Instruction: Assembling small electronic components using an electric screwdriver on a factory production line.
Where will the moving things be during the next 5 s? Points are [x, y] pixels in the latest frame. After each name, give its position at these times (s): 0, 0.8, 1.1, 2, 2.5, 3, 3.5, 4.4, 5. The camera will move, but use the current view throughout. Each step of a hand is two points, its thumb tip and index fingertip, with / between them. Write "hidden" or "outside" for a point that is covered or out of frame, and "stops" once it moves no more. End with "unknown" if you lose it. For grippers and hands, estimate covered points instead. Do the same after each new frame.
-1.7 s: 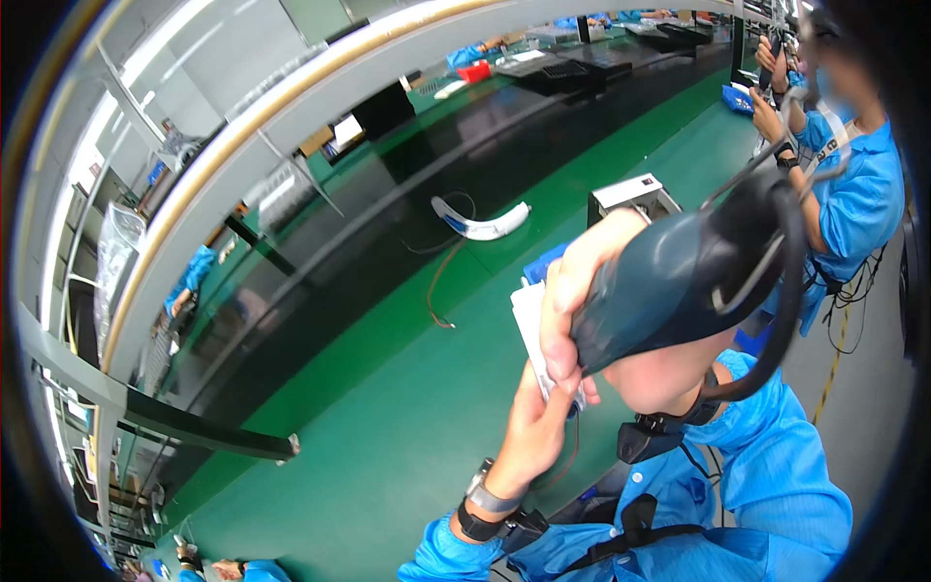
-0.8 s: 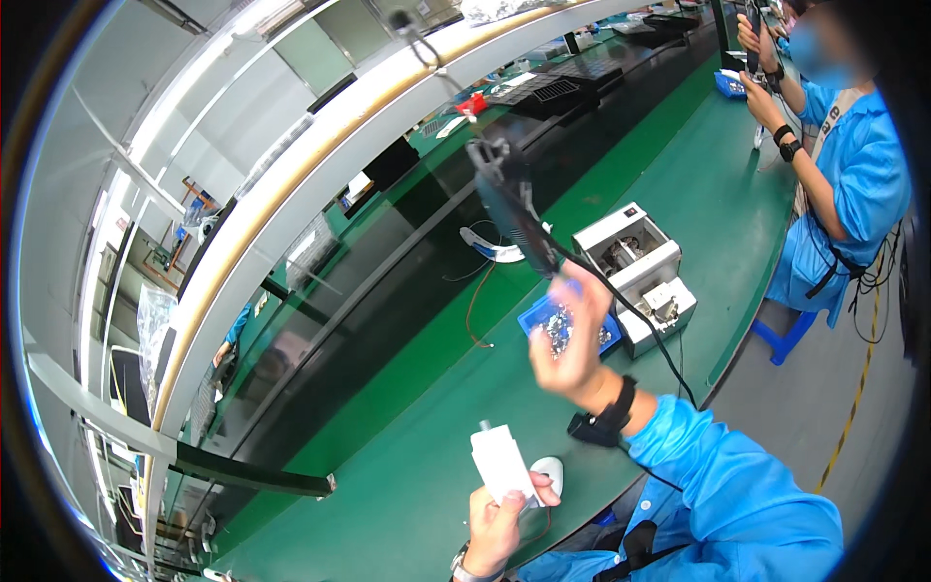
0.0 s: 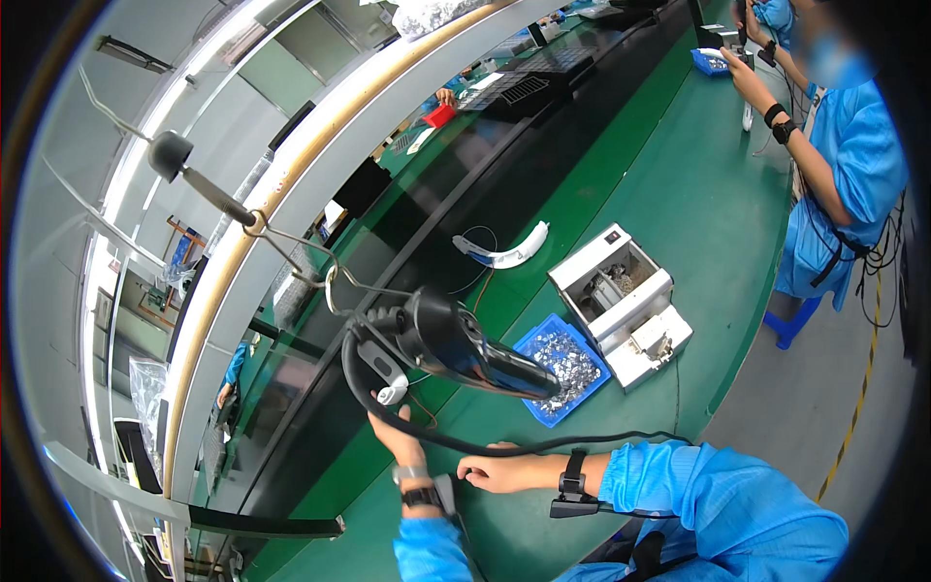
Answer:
white curved plastic housing with wires: [384, 372] [532, 187] stops
left hand: [407, 410]/[375, 393] [460, 427]/[467, 421] [461, 426]/[469, 422] [449, 434]/[461, 431] [456, 431]/[463, 427] stops
right hand: [473, 479]/[468, 478] [467, 432]/[474, 432] [466, 434]/[474, 432] [461, 431]/[463, 439] [465, 434]/[459, 429] stops

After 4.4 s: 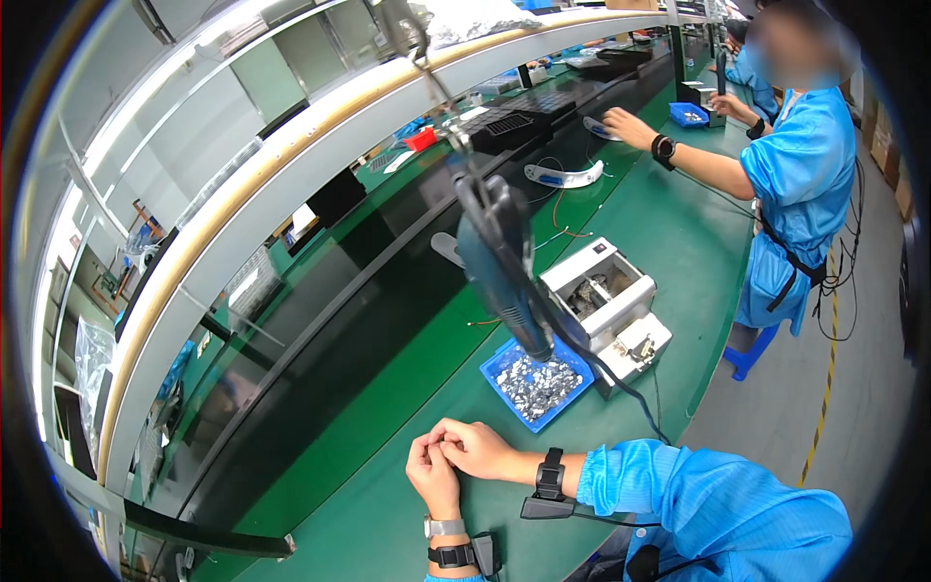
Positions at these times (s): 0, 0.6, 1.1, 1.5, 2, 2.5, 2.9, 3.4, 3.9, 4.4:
right hand: [444, 444]/[436, 439] [440, 445]/[432, 439] [442, 447]/[436, 441] [521, 398]/[523, 384] [517, 375]/[512, 366] [520, 385]/[515, 380] [511, 383]/[514, 380] [500, 369]/[503, 364] [452, 447]/[452, 444] [453, 431]/[450, 431]

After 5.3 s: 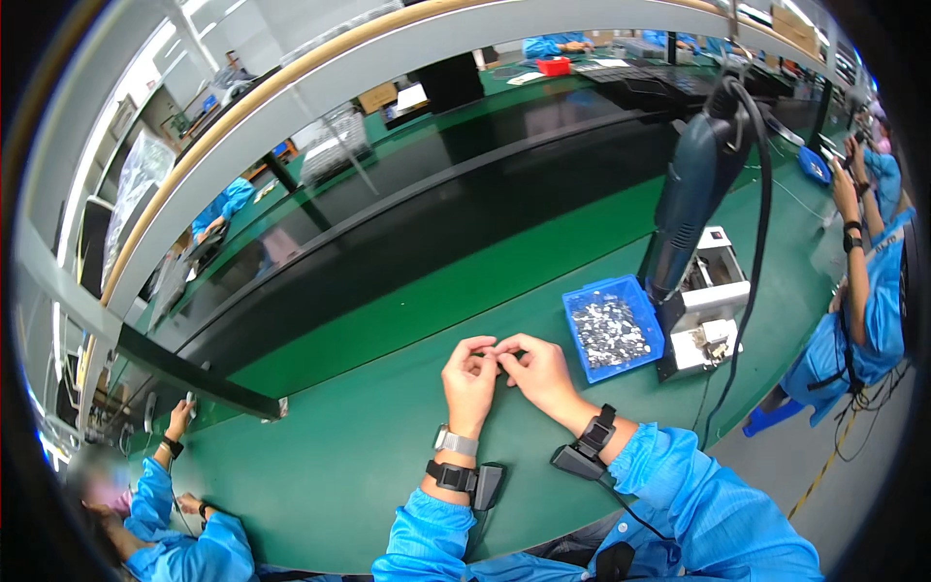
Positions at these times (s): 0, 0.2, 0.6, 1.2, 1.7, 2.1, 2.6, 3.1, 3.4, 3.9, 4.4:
small metal clip: [493, 352] [493, 352] [490, 349] [494, 354] [500, 349] [502, 347] [503, 344] stops
right hand: [501, 355]/[497, 350] [502, 354]/[497, 350] [499, 355]/[496, 349] [502, 358]/[498, 352] [507, 353]/[504, 348] [510, 351]/[506, 345] [511, 347]/[508, 342] [514, 346]/[515, 345] [512, 345]/[512, 341] stops

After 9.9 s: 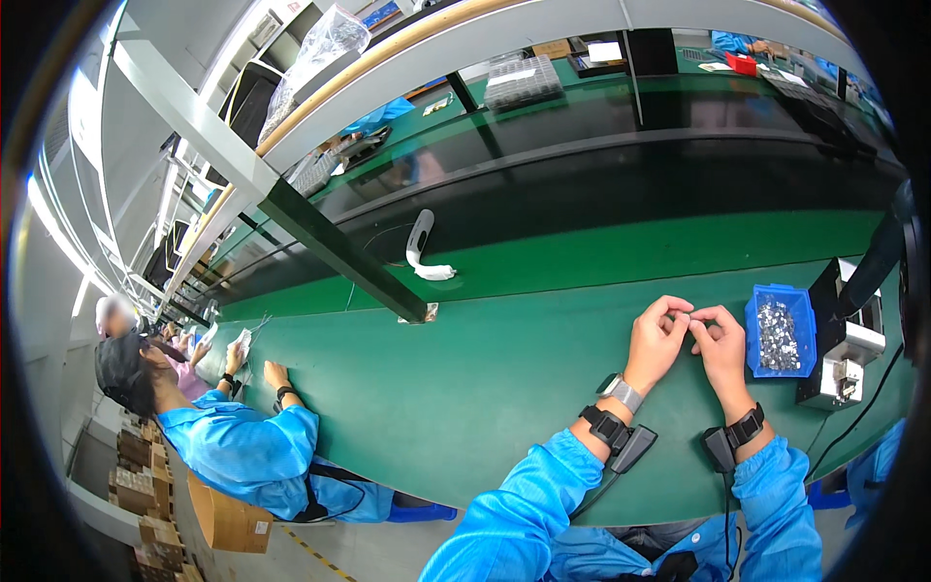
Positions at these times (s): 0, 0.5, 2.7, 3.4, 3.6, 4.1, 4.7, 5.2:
white curved plastic housing with wires: [417, 253] [417, 253] [564, 214] [748, 306] [748, 312] [749, 317] [745, 318] [731, 313]
small metal clip: [689, 316] [690, 316] hidden [754, 342] [752, 341] [746, 347] [749, 353] [733, 341]
left hand: [685, 316]/[686, 311] [684, 315]/[687, 310] [568, 234]/[570, 233] [739, 342]/[743, 334] [744, 349]/[745, 338] [738, 349]/[751, 327] [735, 345]/[753, 341] [724, 337]/[743, 340]
right hand: [693, 323]/[694, 320] [694, 320]/[696, 313] [691, 324]/[691, 324] [762, 348]/[772, 340] [759, 348]/[770, 342] [757, 358]/[768, 349] [756, 368]/[767, 353] [785, 359]/[791, 350]

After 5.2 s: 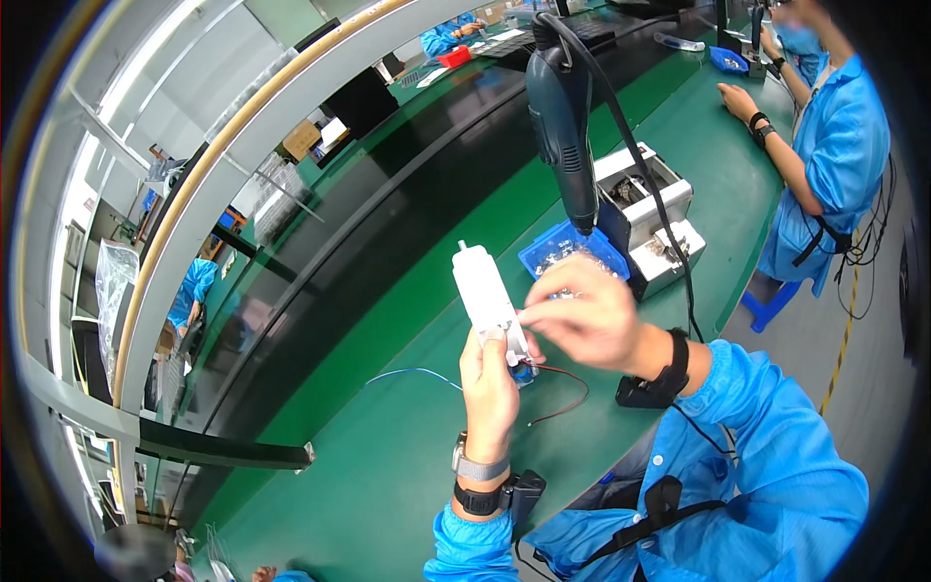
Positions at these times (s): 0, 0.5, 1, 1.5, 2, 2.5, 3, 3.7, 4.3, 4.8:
dark electric screwdriver: [563, 131] [615, 141] [722, 160] [729, 191] [694, 177] [624, 147] [596, 173] [595, 204] [729, 194] [726, 202]
white curved plastic housing with wires: [489, 306] [495, 311] [520, 309] [534, 302] [543, 301] [552, 324] [563, 335] [578, 363] [547, 310] [545, 309]
left hand: [491, 331]/[515, 317] [496, 336]/[524, 325] [518, 326]/[543, 310] [534, 319]/[557, 307] [541, 320]/[569, 308] [542, 318]/[570, 309] [552, 317]/[577, 315] [543, 314]/[565, 315] [549, 326]/[571, 311] [548, 324]/[568, 310]
right hand: [546, 311]/[540, 304] [577, 120]/[555, 87] [679, 161]/[679, 138] [683, 193]/[691, 170] [657, 169]/[659, 151] [729, 91]/[483, 137] [696, 159]/[462, 182] [691, 186]/[494, 220] [776, 196]/[696, 163] [766, 211]/[690, 176]

